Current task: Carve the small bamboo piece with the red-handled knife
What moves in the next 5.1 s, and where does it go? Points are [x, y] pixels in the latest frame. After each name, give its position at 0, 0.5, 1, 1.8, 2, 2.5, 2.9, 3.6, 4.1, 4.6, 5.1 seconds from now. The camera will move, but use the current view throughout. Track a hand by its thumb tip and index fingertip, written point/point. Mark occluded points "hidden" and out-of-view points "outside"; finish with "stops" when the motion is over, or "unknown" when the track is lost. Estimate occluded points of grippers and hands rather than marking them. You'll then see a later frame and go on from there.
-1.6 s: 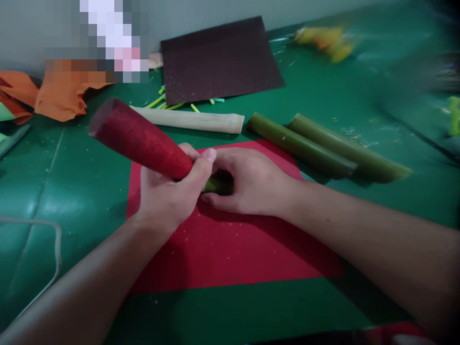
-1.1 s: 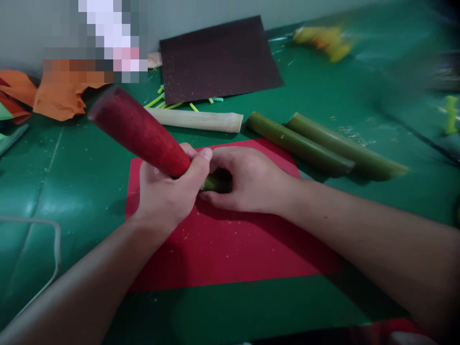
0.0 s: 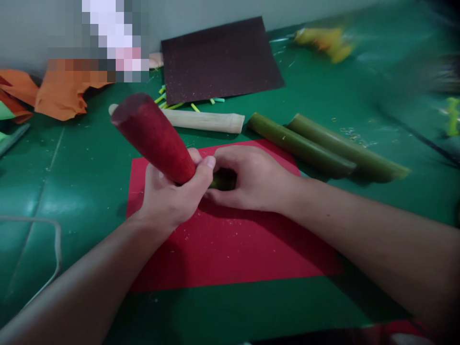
red-handled carving knife: [164, 150] [143, 153] [157, 151] [141, 152] [148, 147] [158, 150] [151, 148] [143, 149] [147, 146] stops
left hand: [209, 159]/[200, 183] [212, 143]/[200, 171] [210, 159]/[200, 185] [206, 144]/[199, 169] [214, 147]/[200, 181] [212, 157]/[205, 175] [219, 148]/[198, 180] [216, 139]/[201, 173] [224, 142]/[200, 178] [222, 142]/[200, 178] [218, 146]/[198, 179]

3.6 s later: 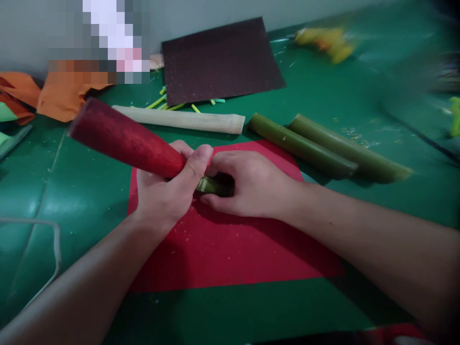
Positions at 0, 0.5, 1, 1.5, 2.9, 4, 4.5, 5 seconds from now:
red-handled carving knife: [144, 150] [147, 148] [149, 146] [149, 145] [147, 151] [154, 148] [157, 147] [163, 149]
left hand: [216, 141]/[201, 174] [224, 144]/[201, 180] [222, 143]/[200, 179] [218, 148]/[198, 180] [215, 146]/[200, 176] [211, 151]/[201, 179] [211, 153]/[202, 181] [209, 160]/[201, 182]

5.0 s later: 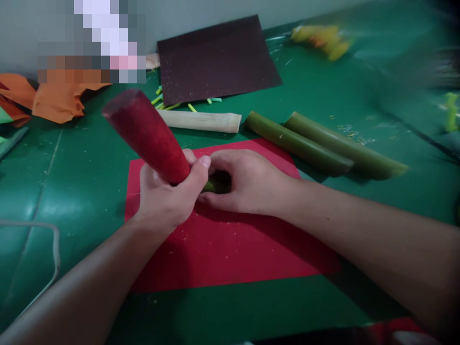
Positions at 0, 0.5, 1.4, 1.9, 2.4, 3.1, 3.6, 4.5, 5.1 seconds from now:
red-handled carving knife: [158, 149] [149, 150] [147, 148] [137, 160] [143, 164] [144, 187] [129, 174] [123, 170] [177, 200]
small green bamboo piece: [213, 184] [211, 184] [211, 184] [210, 183] [211, 185] [207, 174] [196, 176] [200, 178] [209, 188]
left hand: [205, 159]/[197, 182] [210, 153]/[197, 182] [215, 148]/[195, 183] [206, 151]/[200, 174] [209, 150]/[199, 171] [192, 159]/[196, 167] [171, 149]/[174, 159] [172, 146]/[174, 170] [225, 185]/[197, 146]
right hand: [203, 193]/[205, 184] [202, 193]/[206, 183] [203, 194]/[206, 183] [204, 193]/[205, 182] [203, 193]/[206, 183] [217, 158]/[208, 149] [209, 175]/[205, 165] [201, 188]/[201, 168] [199, 191]/[186, 164]

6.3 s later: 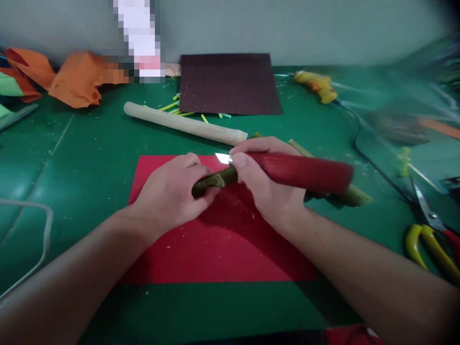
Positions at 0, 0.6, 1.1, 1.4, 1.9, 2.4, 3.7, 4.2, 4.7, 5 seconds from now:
red-handled carving knife: [287, 170] [282, 165] [286, 159] [292, 159] [289, 165] [300, 159] [331, 156] [307, 155] [295, 154] [293, 152]
small green bamboo piece: [217, 180] [216, 178] [217, 177] [217, 177] [215, 171] [218, 175] [228, 182] stops
left hand: [213, 186]/[207, 184] [215, 184]/[207, 184] [216, 184]/[208, 184] [216, 183]/[207, 184] [213, 177]/[207, 173] [217, 186]/[220, 157] [209, 190]/[198, 184] [215, 194]/[204, 188] [215, 194]/[214, 184] [220, 192]/[216, 185]
right hand: [228, 150]/[231, 160] [228, 155]/[236, 168] [231, 160]/[237, 176] [230, 156]/[238, 172] [224, 153]/[238, 152] [242, 146]/[246, 151] [253, 134]/[258, 142] [241, 147]/[242, 161] [234, 160]/[238, 170] [235, 158]/[237, 170]

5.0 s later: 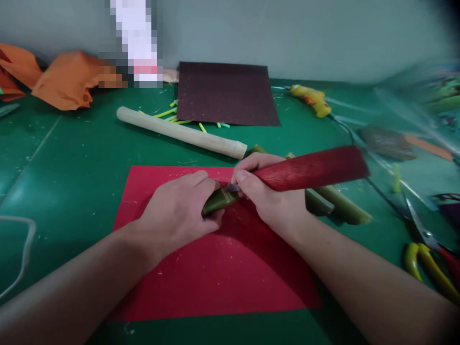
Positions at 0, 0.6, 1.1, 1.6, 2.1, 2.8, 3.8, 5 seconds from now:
right hand: [235, 174]/[238, 187] [234, 180]/[239, 195] [232, 175]/[236, 189] [231, 176]/[236, 192] [229, 178]/[234, 191] [230, 179]/[233, 198] stops

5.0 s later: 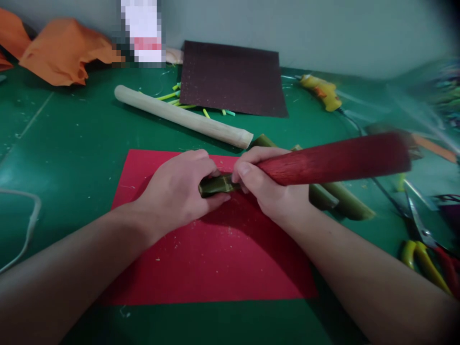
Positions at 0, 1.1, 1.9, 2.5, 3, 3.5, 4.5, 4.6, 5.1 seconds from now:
red-handled carving knife: [316, 164] [312, 153] [311, 143] [322, 144] [318, 149] [316, 154] [309, 138] [307, 136] [298, 141]
right hand: [235, 165]/[240, 186] [240, 152]/[244, 152] [222, 153]/[245, 168] [248, 140]/[252, 149] unknown

